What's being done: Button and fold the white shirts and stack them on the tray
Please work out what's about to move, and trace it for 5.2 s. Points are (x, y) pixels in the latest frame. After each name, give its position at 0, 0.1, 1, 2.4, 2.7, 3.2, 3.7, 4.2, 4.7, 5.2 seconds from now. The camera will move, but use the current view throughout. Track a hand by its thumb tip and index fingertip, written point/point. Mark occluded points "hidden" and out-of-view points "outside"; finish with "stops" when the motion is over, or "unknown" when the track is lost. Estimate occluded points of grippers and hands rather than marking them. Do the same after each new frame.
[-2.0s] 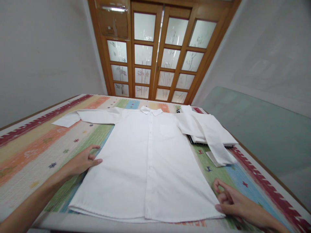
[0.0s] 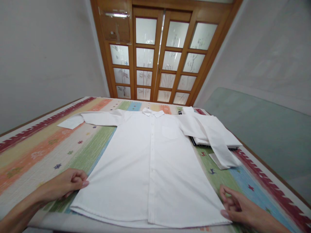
left hand: (91, 188)/(82, 189) (95, 182)/(84, 185) (107, 158)/(96, 164) unknown
right hand: (221, 212)/(226, 205) (218, 208)/(224, 204) (212, 203)/(224, 201) (217, 215)/(226, 207) (195, 171)/(203, 172) (154, 132)/(153, 130) (152, 120)/(151, 120) (152, 117)/(153, 118) (152, 117)/(152, 118) (154, 116)/(153, 117)

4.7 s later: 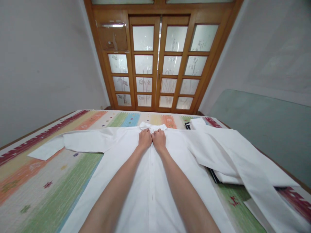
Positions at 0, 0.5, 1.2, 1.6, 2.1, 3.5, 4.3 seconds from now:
left hand: (150, 134)/(152, 134) (150, 130)/(151, 131) (152, 129)/(153, 130) stops

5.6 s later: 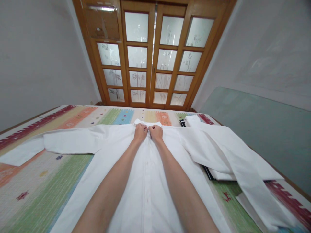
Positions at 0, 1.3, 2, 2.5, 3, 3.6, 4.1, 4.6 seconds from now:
left hand: (147, 129)/(148, 130) (148, 128)/(149, 127) (148, 128)/(149, 126) (147, 129)/(149, 128) (146, 129)/(148, 130) (146, 128)/(148, 130) (142, 128)/(143, 124) (142, 126)/(144, 127)

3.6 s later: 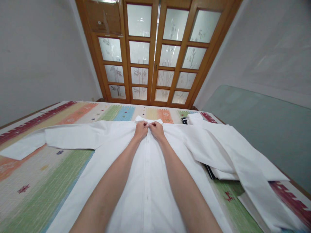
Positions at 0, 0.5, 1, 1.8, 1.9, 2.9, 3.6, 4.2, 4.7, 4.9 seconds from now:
white long-sleeved button-up shirt: (148, 184) (148, 183) (148, 183) (148, 183) (149, 184) (148, 198) (148, 197) (148, 197) stops
left hand: (147, 125)/(149, 127) (143, 125)/(144, 121) (143, 123)/(145, 124) (144, 135)/(145, 129) (144, 137)/(144, 130) (143, 142)/(146, 141) (145, 140)/(146, 141) stops
right hand: (150, 125)/(149, 126) (151, 125)/(151, 125) (151, 124)/(153, 125) (153, 128)/(151, 128) (153, 131)/(150, 129) (147, 142)/(149, 144) (150, 141)/(148, 142) (151, 141)/(148, 141) (151, 141)/(150, 140) (150, 142)/(152, 139)

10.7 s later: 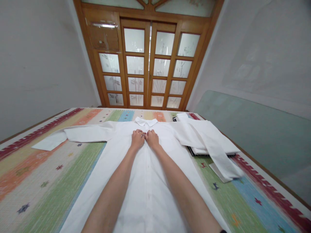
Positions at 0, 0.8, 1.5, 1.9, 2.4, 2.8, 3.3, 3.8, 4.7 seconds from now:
left hand: (143, 136)/(146, 134) (146, 136)/(145, 137) (146, 138)/(146, 138) (145, 138)/(144, 138) (144, 141)/(145, 135) (143, 152)/(146, 147) (144, 149)/(147, 148) (145, 150)/(145, 154) (147, 149)/(143, 153)
right hand: (146, 134)/(146, 135) (149, 136)/(147, 136) (149, 136)/(146, 135) (146, 135)/(147, 135) (145, 151)/(144, 142) (149, 165)/(145, 161) (146, 148)/(148, 150) (150, 148)/(148, 150) (149, 147)/(147, 149)

